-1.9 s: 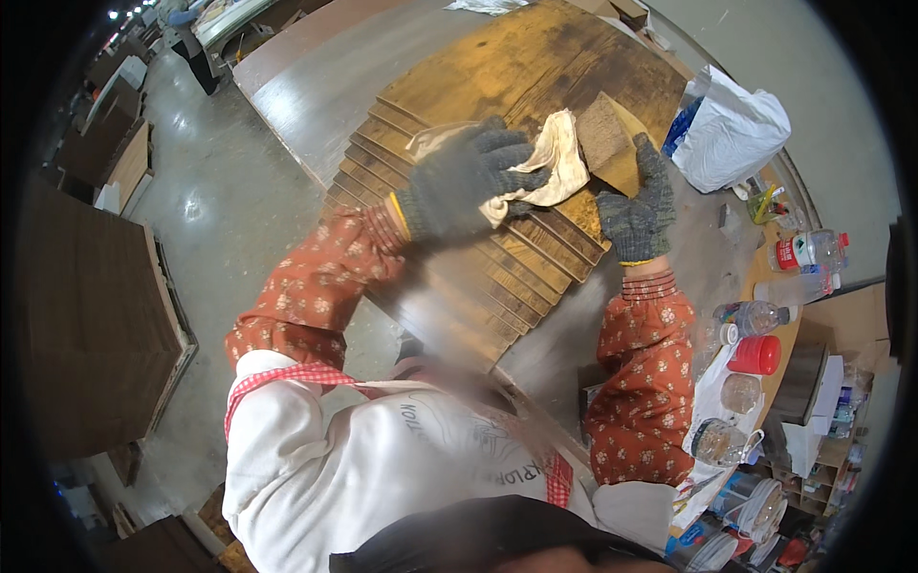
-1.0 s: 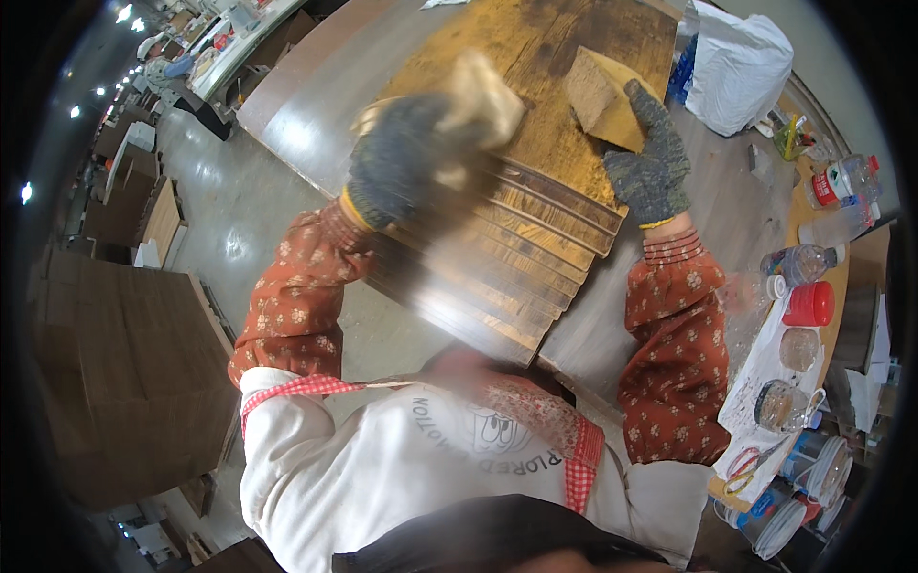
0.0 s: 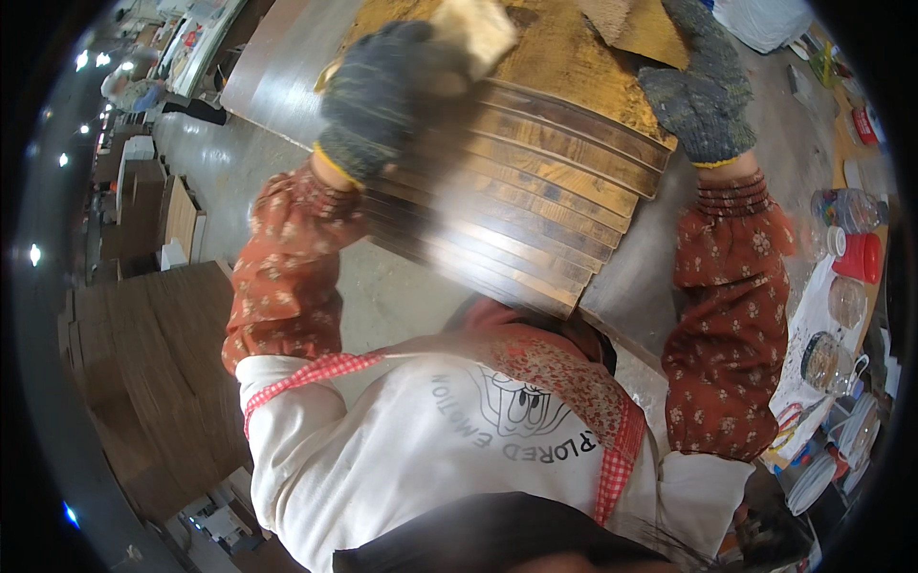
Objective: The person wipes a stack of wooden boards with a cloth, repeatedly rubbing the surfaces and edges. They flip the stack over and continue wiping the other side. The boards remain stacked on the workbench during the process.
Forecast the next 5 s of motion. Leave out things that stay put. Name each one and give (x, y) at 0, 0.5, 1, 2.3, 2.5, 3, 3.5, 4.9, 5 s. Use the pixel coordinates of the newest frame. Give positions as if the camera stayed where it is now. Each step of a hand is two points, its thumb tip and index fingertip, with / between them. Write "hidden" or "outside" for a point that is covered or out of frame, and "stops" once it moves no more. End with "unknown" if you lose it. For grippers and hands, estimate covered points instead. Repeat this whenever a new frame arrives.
cream wiping cloth: (473, 32) (416, 26) (453, 19) (587, 81) (563, 74) (623, 159) (441, 62) (422, 66) (439, 68)
yellow sponge block: (638, 23) (628, 1) (658, 4) (791, 360) stops
left hand: (438, 87)/(450, 58) (418, 87)/(430, 56) (449, 74)/(445, 68) (415, 61)/outside outside outside outside outside outside
right hand: (636, 50)/outside (652, 52)/outside (689, 17)/outside (493, 135)/(533, 93) (467, 117)/(501, 91) (602, 172)/(639, 138) (442, 83)/(424, 52) (424, 107)/(419, 72) (449, 97)/(432, 54)

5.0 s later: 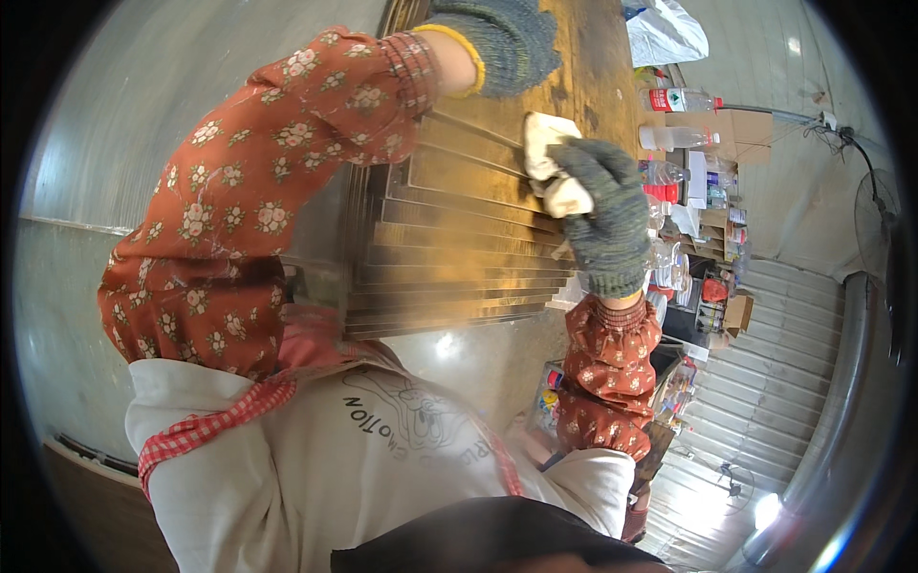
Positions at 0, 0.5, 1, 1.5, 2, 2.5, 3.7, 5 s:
cream wiping cloth: (552, 162) (548, 161) (570, 175) (556, 167) (539, 153) (627, 245) (639, 252) (464, 217)
small clear bottle with white cap and pinkish liquid: (657, 212) (657, 212) (657, 212) (657, 212) (657, 212) (638, 211) (628, 207) (642, 214)
left hand: (552, 50)/(542, 7) (544, 53)/(539, 8) (536, 53)/(531, 7) (539, 57)/(532, 15) (540, 58)/(541, 16) (502, 54)/(514, 22) (436, 15)/outside (468, 29)/outside
right hand: (568, 195)/(560, 151) (536, 190)/(541, 133) (550, 197)/(566, 156) (541, 215)/(546, 160) (509, 204)/(527, 147) (649, 248)/(655, 248) (656, 244)/(652, 239) (485, 205)/(473, 174)

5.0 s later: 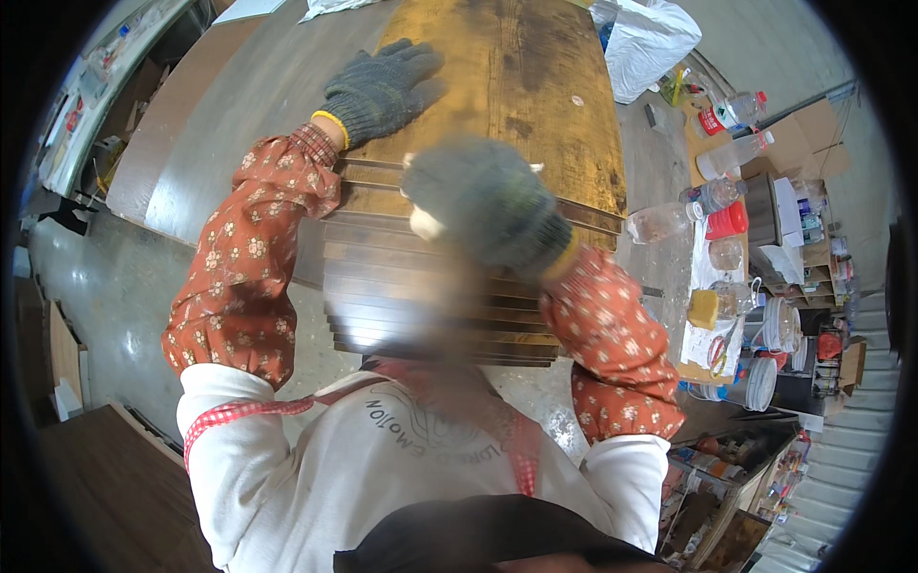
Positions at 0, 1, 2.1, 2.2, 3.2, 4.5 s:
cream wiping cloth: (426, 218) (429, 194) (513, 196) (544, 202) (482, 191) (679, 219)
left hand: (437, 88)/(431, 56) (462, 84)/(446, 49) (421, 100)/(436, 74) (421, 98)/(433, 71) (407, 87)/(416, 64) (399, 87)/(402, 60)
right hand: (446, 209)/(424, 182) (473, 222)/(433, 172) (503, 200)/(497, 177) (524, 208)/(518, 183) (498, 193)/(497, 177) (669, 206)/(685, 187)

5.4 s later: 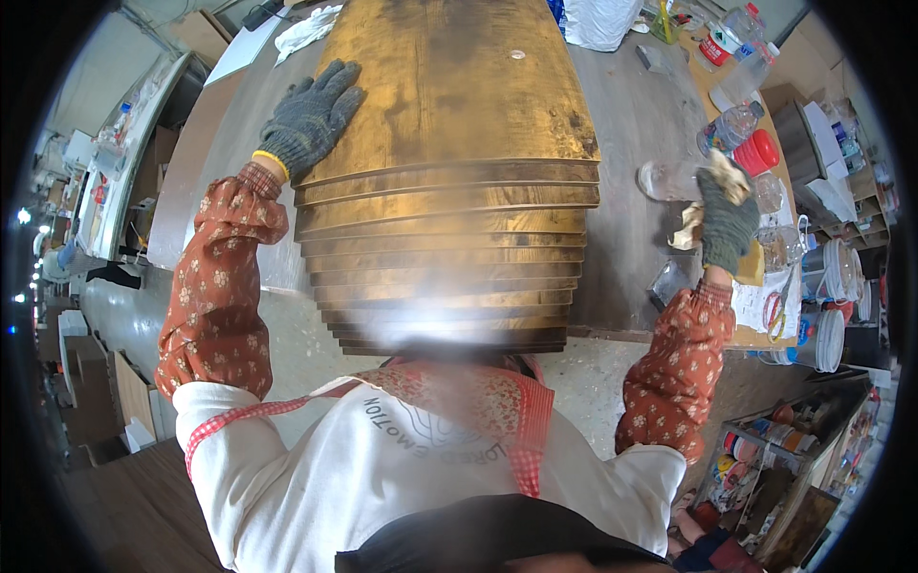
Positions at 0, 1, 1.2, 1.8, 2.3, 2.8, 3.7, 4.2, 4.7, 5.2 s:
cream wiping cloth: (713, 193) (481, 181) (449, 182) (505, 182) (620, 174) (610, 267) (565, 202) (570, 258) (555, 312) (570, 298)
yellow-brown wooden board with small sticker: (452, 83) (452, 83) (452, 83) (452, 83) (452, 83) (452, 83) (436, 95) (421, 141) (431, 124) (431, 124)
left hand: (354, 101)/(354, 76) (489, 84)/(500, 58) (495, 83)/(498, 54) (480, 85)/(493, 58) (481, 80)/(494, 56) (513, 90)/(537, 63) (317, 114)/(316, 106) (302, 187)/(313, 167) (321, 127)/(310, 88) (529, 360)/(564, 316)
right hand: (703, 176)/(723, 170) (488, 182)/(482, 170) (464, 173)/(460, 158) (491, 180)/(489, 163) (625, 180)/(629, 156) (615, 261)/(642, 243) (567, 196)/(577, 153) (575, 249)/(593, 211) (587, 307)/(593, 285) (554, 301)/(564, 261)

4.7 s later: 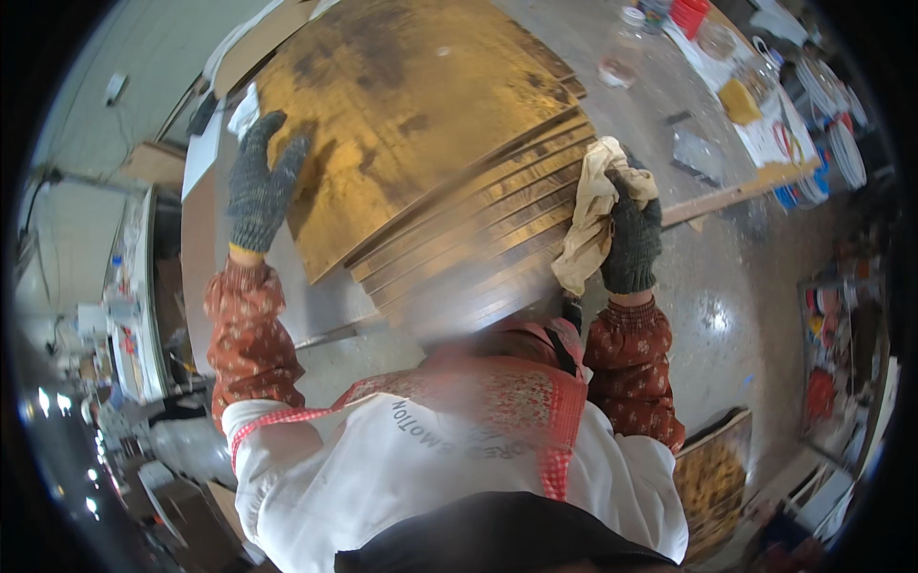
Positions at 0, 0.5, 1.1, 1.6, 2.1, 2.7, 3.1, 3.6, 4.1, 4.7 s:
cream wiping cloth: (598, 208) (604, 179) (708, 134) (714, 141) (711, 153) (710, 97) (723, 101) (628, 175) (569, 156) (521, 147)
small clear bottle with white cap and pinkish liquid: (624, 50) (624, 50) (622, 38) (642, 62) (617, 88) (659, 59) (630, 55) (630, 55) (630, 55) hidden
left hand: (305, 145)/(280, 121) (600, 245)/(607, 179) (650, 53)/(593, 23) (656, 77)/(639, 50) (682, 123)/(679, 106) (669, 75)/(653, 48) (657, 71)/(605, 43) (437, 139)/(445, 107) (509, 73)/(520, 45) (529, 59)/(551, 50)
right hand: (624, 186)/(617, 166) (593, 198)/(580, 162) (709, 133)/(694, 116) (714, 139)/(704, 122) (704, 157)/(695, 141) (706, 103)/(704, 81) (720, 106)/(722, 90) (629, 182)/(657, 151) (545, 163)/(575, 136) (438, 198)/(485, 147)

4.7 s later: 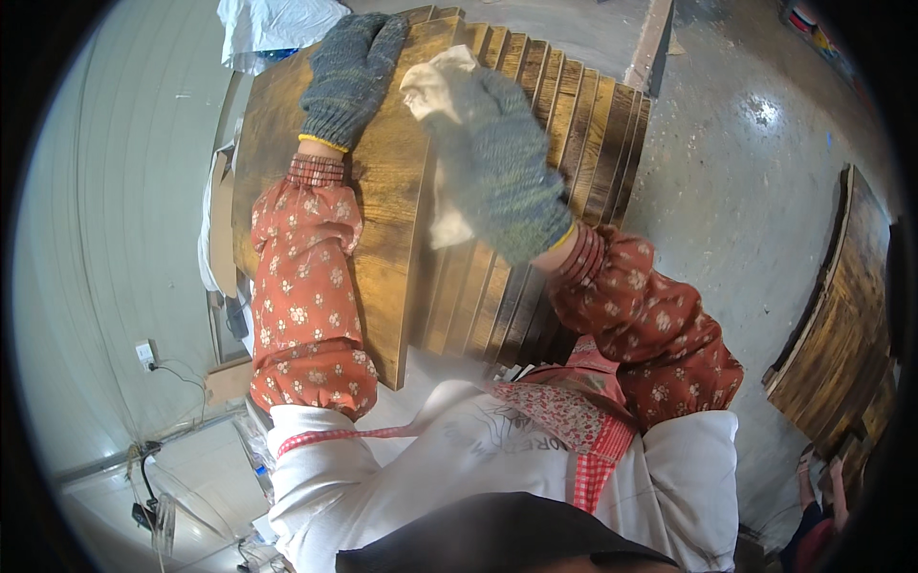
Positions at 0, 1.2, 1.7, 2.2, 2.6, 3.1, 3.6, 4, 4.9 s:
cream wiping cloth: (438, 100) (404, 184) (409, 153) (433, 56) (430, 48) (433, 45) (473, 281) (617, 185) (614, 87)
left hand: (389, 42)/(396, 19) (380, 43)/(385, 13) (381, 41)/(387, 23) (374, 44)/(388, 20) (369, 48)/(384, 18) (362, 49)/(382, 20) (385, 31)/(388, 16) (501, 58)/(499, 5) (535, 41)/(502, 0)
right hand: (415, 219)/(410, 133) (414, 204)/(409, 136) (438, 189)/(411, 136) (441, 127)/(441, 83) (451, 138)/(437, 91) (443, 146)/(444, 116) (495, 325)/(466, 253) (592, 213)/(630, 131) (633, 114)/(607, 79)

